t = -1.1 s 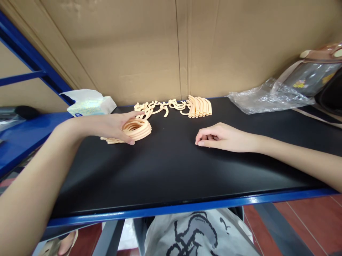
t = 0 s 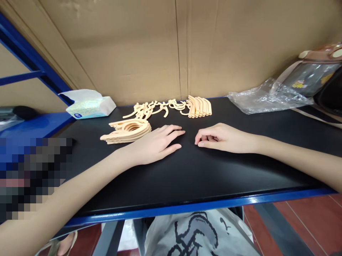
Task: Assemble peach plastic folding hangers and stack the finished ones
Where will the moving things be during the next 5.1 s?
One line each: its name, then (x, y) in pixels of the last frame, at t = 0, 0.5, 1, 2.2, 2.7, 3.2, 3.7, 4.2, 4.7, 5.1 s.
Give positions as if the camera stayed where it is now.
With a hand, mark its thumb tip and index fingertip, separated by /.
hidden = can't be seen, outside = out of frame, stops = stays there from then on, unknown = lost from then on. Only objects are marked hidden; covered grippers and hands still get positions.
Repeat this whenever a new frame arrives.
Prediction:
left hand: (180, 146)/(186, 134) (180, 137)/(172, 120) (179, 138)/(179, 125) unknown
right hand: (200, 146)/(198, 147) (199, 146)/(198, 147) (197, 145)/(198, 147) (199, 143)/(199, 146) (199, 143)/(199, 146) (201, 144)/(199, 146) (201, 144)/(199, 146) (207, 109)/(206, 114) (208, 105)/(203, 103) (209, 106)/(202, 107)

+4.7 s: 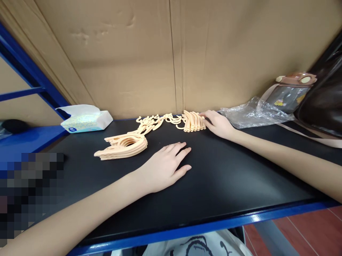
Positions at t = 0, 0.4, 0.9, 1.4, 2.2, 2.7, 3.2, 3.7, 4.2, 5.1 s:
peach curved hanger arm: (203, 119) (204, 119) (207, 119) (214, 118) (195, 149) (186, 175) (190, 176) stops
peach curved hanger arm: (200, 119) (201, 120) (202, 119) (211, 118) (194, 146) (183, 170) stops
peach hanger hook: (180, 127) (180, 127) (180, 127) (180, 127) (180, 127) (180, 127) (180, 127) (180, 127) (178, 127) (176, 139)
left hand: (190, 167)/(191, 150) (190, 168)/(191, 151) (190, 168)/(192, 151) (190, 169)/(191, 151) (186, 154)/(191, 138) (169, 150)/(177, 145) (173, 152)/(178, 146) (173, 152)/(178, 146) (179, 146)/(180, 132) (166, 153)/(177, 143)
right hand: (203, 121)/(198, 118) (203, 122)/(198, 122) (203, 123)/(200, 125) (208, 119)/(212, 119) (196, 151)/(194, 144) (194, 176)/(195, 173) (190, 149)/(197, 151) stops

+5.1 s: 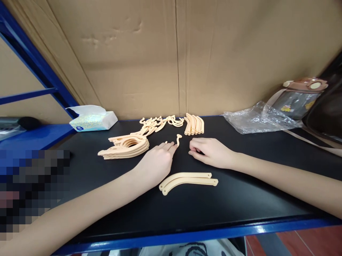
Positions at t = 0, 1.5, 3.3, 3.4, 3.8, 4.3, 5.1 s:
peach hanger hook: (178, 142) (175, 163) stops
peach notched hanger centre piece: hidden hidden (145, 131) (145, 131) (148, 129) (167, 124) (188, 143)
right hand: (192, 152)/(197, 155) (191, 153)/(197, 156) (191, 153)/(196, 156) (191, 154)/(196, 156) (191, 153)/(196, 156) (191, 146)/(190, 134) (194, 140)/(201, 144)

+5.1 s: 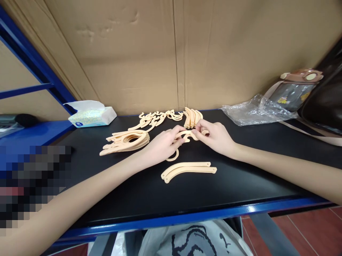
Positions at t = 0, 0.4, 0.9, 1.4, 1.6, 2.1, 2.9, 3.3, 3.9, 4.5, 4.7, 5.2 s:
peach notched hanger centre piece: (188, 134) (192, 138) (192, 147) (198, 148) (198, 148) (196, 150) (197, 144) stops
left hand: (185, 140)/(187, 135) (186, 149)/(195, 137) (191, 145)/(194, 145) (195, 153)/(194, 156) (193, 156)/(194, 160) (189, 156)/(190, 158) (186, 150)/(193, 150) (186, 153)/(192, 151) (182, 149)/(193, 146) (183, 149)/(193, 146) (183, 149)/(194, 145) (180, 139)/(177, 137)
right hand: (194, 130)/(200, 135) (196, 122)/(200, 132) (195, 125)/(202, 137) (193, 128)/(200, 140) (192, 128)/(200, 141) (189, 145)/(193, 146) (199, 146)/(200, 144) (197, 144)/(199, 143) (199, 142)/(193, 142) (199, 142)/(195, 141) (199, 142)/(194, 139) (197, 136)/(194, 137)

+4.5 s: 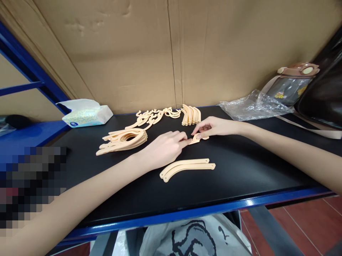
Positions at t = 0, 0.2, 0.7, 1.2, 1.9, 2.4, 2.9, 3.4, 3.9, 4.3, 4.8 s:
peach hanger hook: hidden hidden hidden hidden (173, 154) (174, 156) (175, 155) (180, 157) (193, 158) (195, 149) (191, 124)
left hand: (181, 146)/(191, 143) (181, 146)/(192, 141) (177, 136)/(174, 134) (170, 137)/(163, 137) (172, 137)/(167, 138) (175, 139)/(172, 143) (176, 137)/(171, 141) (179, 139)/(175, 145) (181, 142)/(179, 147) (183, 139)/(181, 147) (188, 137)/(186, 149)
right hand: (197, 139)/(193, 138) (197, 138)/(192, 136) (195, 132)/(192, 134) (195, 133)/(192, 134) (195, 133)/(192, 134) (194, 133)/(192, 134) (196, 136)/(190, 135) (189, 150)/(185, 143) (189, 149)/(183, 150) (188, 145)/(186, 144) (191, 137)/(193, 136)

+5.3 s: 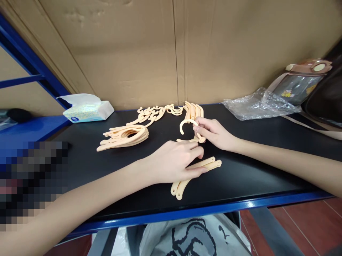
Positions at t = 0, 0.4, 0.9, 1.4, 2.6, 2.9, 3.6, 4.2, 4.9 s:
peach curved hanger arm: (196, 173) (199, 167) (207, 171) (198, 162) (198, 155) (201, 151) (202, 149) (198, 138) (198, 134)
peach curved hanger arm: (191, 167) (196, 162) (204, 165) (194, 158) stops
peach hanger hook: (186, 124) (185, 127) (184, 128) stops
left hand: (206, 168)/(196, 163) (203, 167)/(204, 164) (207, 170)/(216, 169) (201, 165)/(200, 159) (204, 161)/(205, 155) (202, 156)/(203, 152) (202, 158)/(203, 149) (201, 153)/(198, 147) (193, 144)/(193, 144)
right hand: (193, 128)/(200, 134) (192, 132)/(200, 136) (191, 134)/(197, 137) (191, 135)/(197, 138) (190, 137)/(196, 139) (191, 137)/(197, 140) (191, 136)/(195, 138) (194, 138)/(196, 139) (193, 138)/(194, 139)

